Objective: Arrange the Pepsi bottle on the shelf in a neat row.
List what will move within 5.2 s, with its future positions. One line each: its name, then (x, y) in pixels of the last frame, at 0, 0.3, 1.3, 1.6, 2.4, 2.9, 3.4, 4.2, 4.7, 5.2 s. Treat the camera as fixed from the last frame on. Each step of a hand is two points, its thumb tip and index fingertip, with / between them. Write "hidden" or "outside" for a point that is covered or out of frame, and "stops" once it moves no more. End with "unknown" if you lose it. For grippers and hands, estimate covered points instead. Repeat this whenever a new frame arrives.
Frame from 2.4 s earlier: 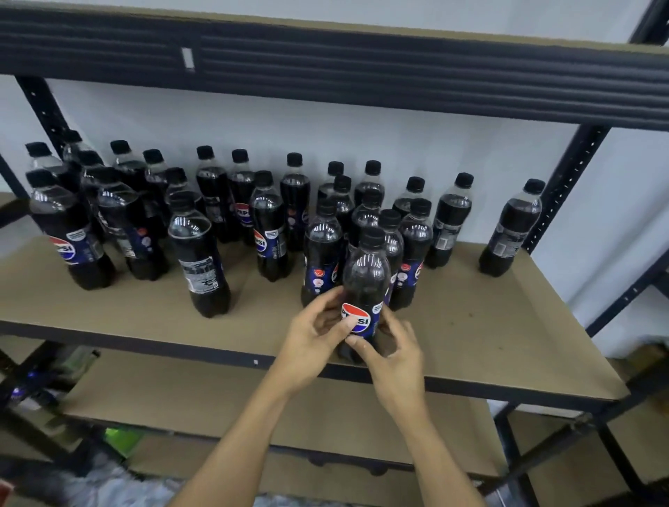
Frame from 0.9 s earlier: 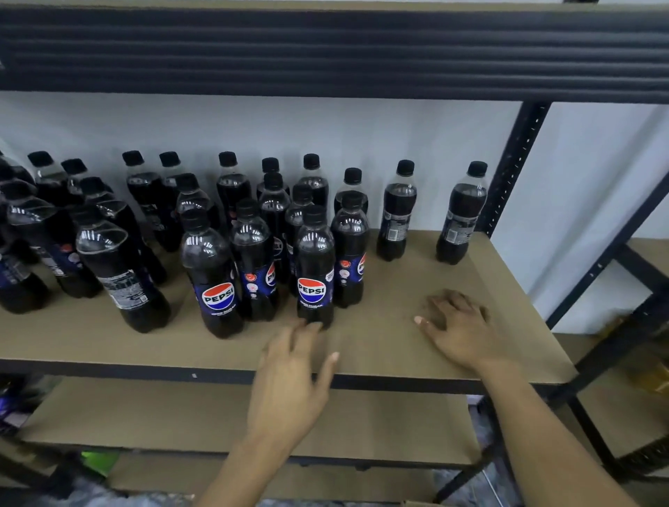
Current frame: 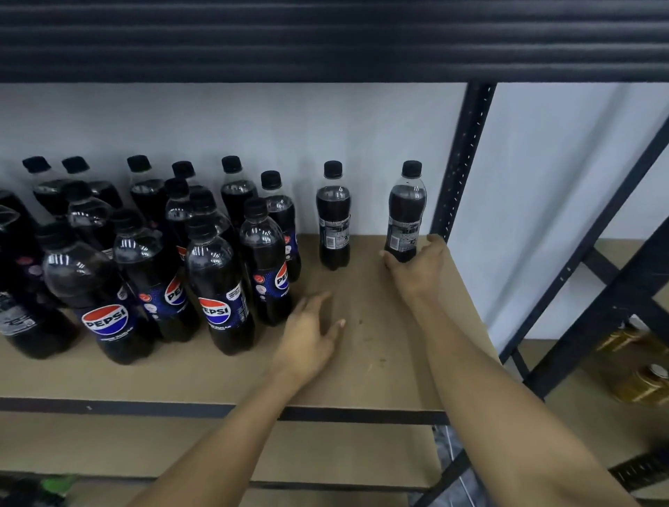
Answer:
Pepsi bottle: (406, 212) (407, 211) (407, 208) (408, 208) (409, 206) (404, 205) (405, 205) (400, 204) (400, 203) (398, 195)
Pepsi bottle: (333, 215) (333, 214) (348, 211) (353, 210) (361, 208) (370, 206) (370, 206) (367, 205) (367, 203) (364, 196)
left hand: (343, 320)/(329, 291) (363, 255)/(325, 240) (353, 254)/(336, 235) (369, 257)/(327, 222) (370, 251)/(349, 235) (381, 247)/(348, 226) (369, 252)/(356, 232) (366, 249)/(354, 231) (366, 246)/(352, 229) (360, 289)/(350, 268)
right hand: (380, 254)/(426, 241) (373, 250)/(421, 242) (375, 251)/(429, 234) (371, 249)/(428, 237) (393, 255)/(406, 241) (389, 256)/(408, 234) (388, 250)/(402, 235) (391, 250)/(403, 232) (390, 247)/(403, 229) (387, 272)/(404, 254)

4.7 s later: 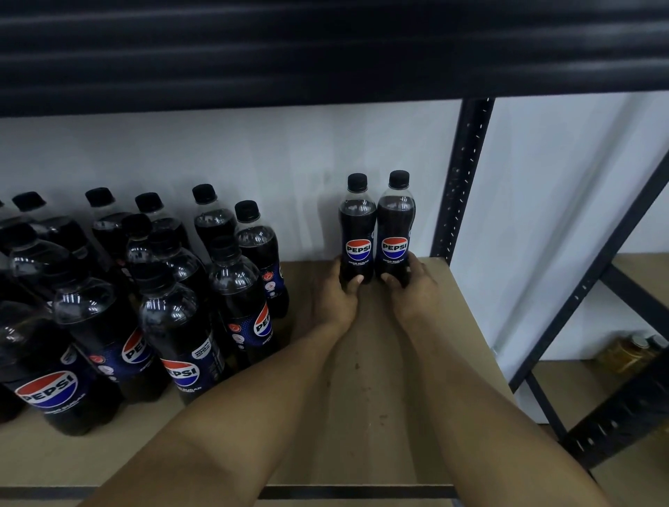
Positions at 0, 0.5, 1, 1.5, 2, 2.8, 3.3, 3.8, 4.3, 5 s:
Pepsi bottle: (395, 229) (392, 214) stops
Pepsi bottle: (180, 338) (180, 338) (180, 338) (189, 336) (196, 335) (322, 298) (358, 274) (359, 275) (364, 278) (363, 278)
Pepsi bottle: (240, 301) (240, 301) (240, 301) (248, 302) (378, 289) (414, 268) (413, 269) (412, 277) stops
left hand: (361, 274)/(345, 255) (356, 325)/(343, 301) (267, 442)/(268, 415) (207, 397)/(184, 356) (208, 401)/(188, 353) (331, 357)/(314, 316) (364, 326)/(344, 290) (364, 328)/(342, 292) (372, 336)/(349, 295) (372, 337)/(350, 299)
right hand: (387, 275)/(400, 254) (384, 304)/(403, 282) (329, 352)/(337, 329) (245, 364)/(265, 315) (361, 340)/(384, 304) (402, 314)/(414, 281) (405, 321)/(414, 286) (388, 331)/(419, 297) (402, 326)/(417, 296) (398, 325)/(421, 295)

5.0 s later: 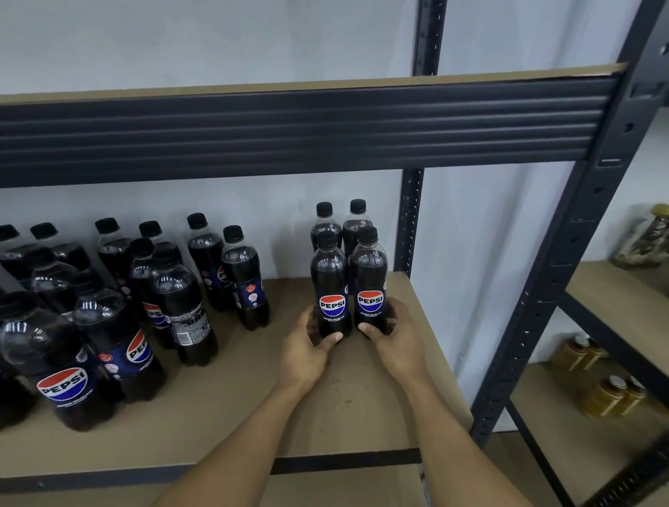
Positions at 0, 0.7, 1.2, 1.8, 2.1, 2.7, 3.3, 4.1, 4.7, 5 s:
Pepsi bottle: (245, 278) (245, 278) (245, 278) (245, 278) (240, 276) (269, 278) (275, 276) (280, 266) (279, 266) (273, 267)
Pepsi bottle: (182, 307) (182, 307) (182, 307) (182, 307) (182, 307) (205, 300) (246, 264) (235, 262) (214, 313) (231, 304)
left hand: (339, 336)/(321, 305) (337, 341)/(319, 307) (217, 414)/(230, 369) (192, 421)/(204, 376) (205, 411)/(198, 368) (221, 345)/(195, 321) (257, 305)/(243, 280) (256, 295)/(231, 284) (221, 324)/(224, 303) (257, 326)/(244, 296)
right hand: (361, 325)/(379, 300) (359, 327)/(379, 303) (316, 387)/(339, 363) (246, 359)/(270, 330) (239, 327)/(263, 290) (263, 319)/(280, 294) (269, 315)/(290, 287) (275, 312)/(294, 282) (278, 312)/(295, 282) (268, 315)/(284, 285)

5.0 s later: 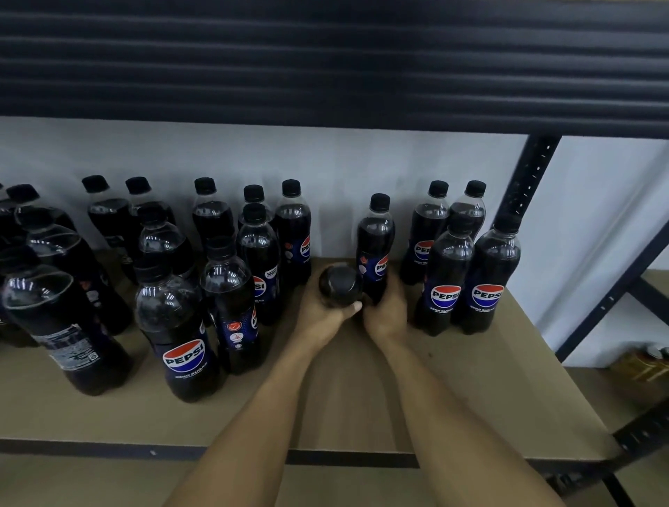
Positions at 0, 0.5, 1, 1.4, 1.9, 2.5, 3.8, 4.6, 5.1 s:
Pepsi bottle: (375, 248) (378, 250) (373, 250) (375, 245) (369, 234) (371, 234) (368, 233) (369, 224) (369, 224)
Pepsi bottle: (341, 284) (340, 252) (335, 247) (335, 244) (335, 234) (334, 234) (333, 235) (332, 226) (332, 226)
Pepsi bottle: (294, 230) (294, 230) (294, 230) (294, 230) (294, 230) (294, 230) (294, 230) (286, 234) (325, 288)
left hand: (359, 310)/(345, 277) (348, 286)/(325, 257) (353, 287)/(324, 255) (350, 284)/(322, 266) (334, 275)/(317, 247) (342, 275)/(316, 246) (338, 279)/(313, 250) (322, 370)/(322, 336) (323, 372)/(322, 336)
right hand: (361, 298)/(378, 268) (360, 300)/(382, 270) (360, 294)/(380, 269) (363, 285)/(382, 263) (357, 271)/(377, 252) (361, 274)/(378, 255) (358, 275)/(376, 258) (302, 209)/(275, 186) (339, 242)/(331, 218)

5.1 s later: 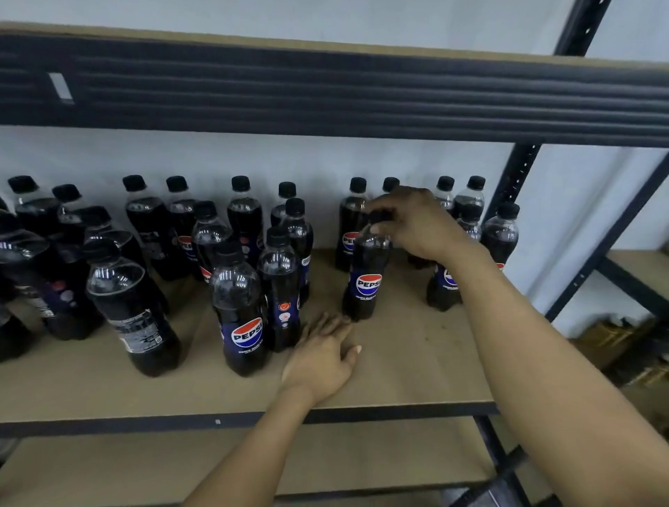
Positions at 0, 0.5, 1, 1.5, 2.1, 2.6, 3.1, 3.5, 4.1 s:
Pepsi bottle: (368, 267) (418, 281) (409, 275) (411, 270) (407, 267) (402, 261) stops
Pepsi bottle: (298, 246) (298, 246) (298, 246) (326, 254) (357, 262) (363, 261) stops
left hand: (358, 343)/(351, 314) (357, 344)/(344, 316) (337, 313)/(288, 294) (338, 299)/(304, 278) (362, 304)/(344, 273) (366, 308)/(344, 279) (367, 307)/(346, 282) stops
right hand: (374, 228)/(364, 208) (414, 257)/(432, 216) (394, 309)/(412, 271) (399, 308)/(415, 278) (396, 303)/(405, 274) (393, 307)/(404, 272) stops

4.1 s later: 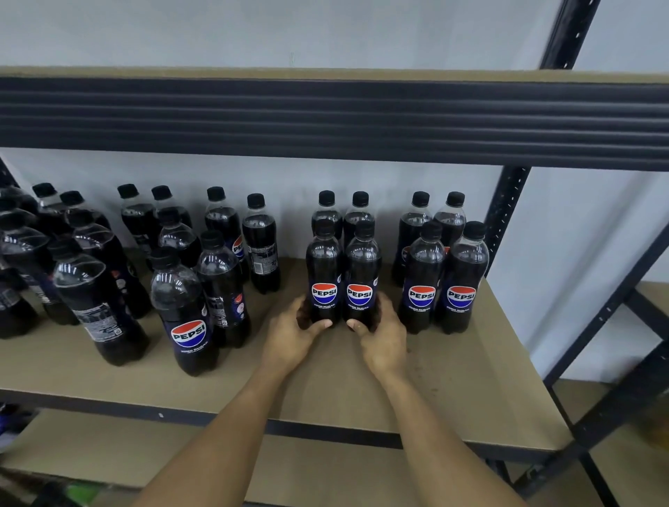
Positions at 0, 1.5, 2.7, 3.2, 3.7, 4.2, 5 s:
Pepsi bottle: (183, 314) (176, 317) (335, 310) stops
Pepsi bottle: (362, 276) (357, 249) stops
Pepsi bottle: (223, 291) (263, 305) (376, 311) stops
Pepsi bottle: (179, 244) (179, 244) (179, 244) (179, 244) (187, 262) (169, 255) (174, 258)
left hand: (330, 324)/(313, 296) (178, 366)/(181, 338) (316, 376)/(310, 342) (217, 353)/(202, 324) (204, 308)/(187, 284) (185, 297)/(160, 282) (239, 270)/(215, 258)
right hand: (349, 323)/(372, 293) (256, 356)/(287, 314) (361, 362)/(392, 340) (244, 382)/(259, 349) (234, 337)/(259, 309) (239, 283)/(275, 266) (259, 288)/(288, 267)

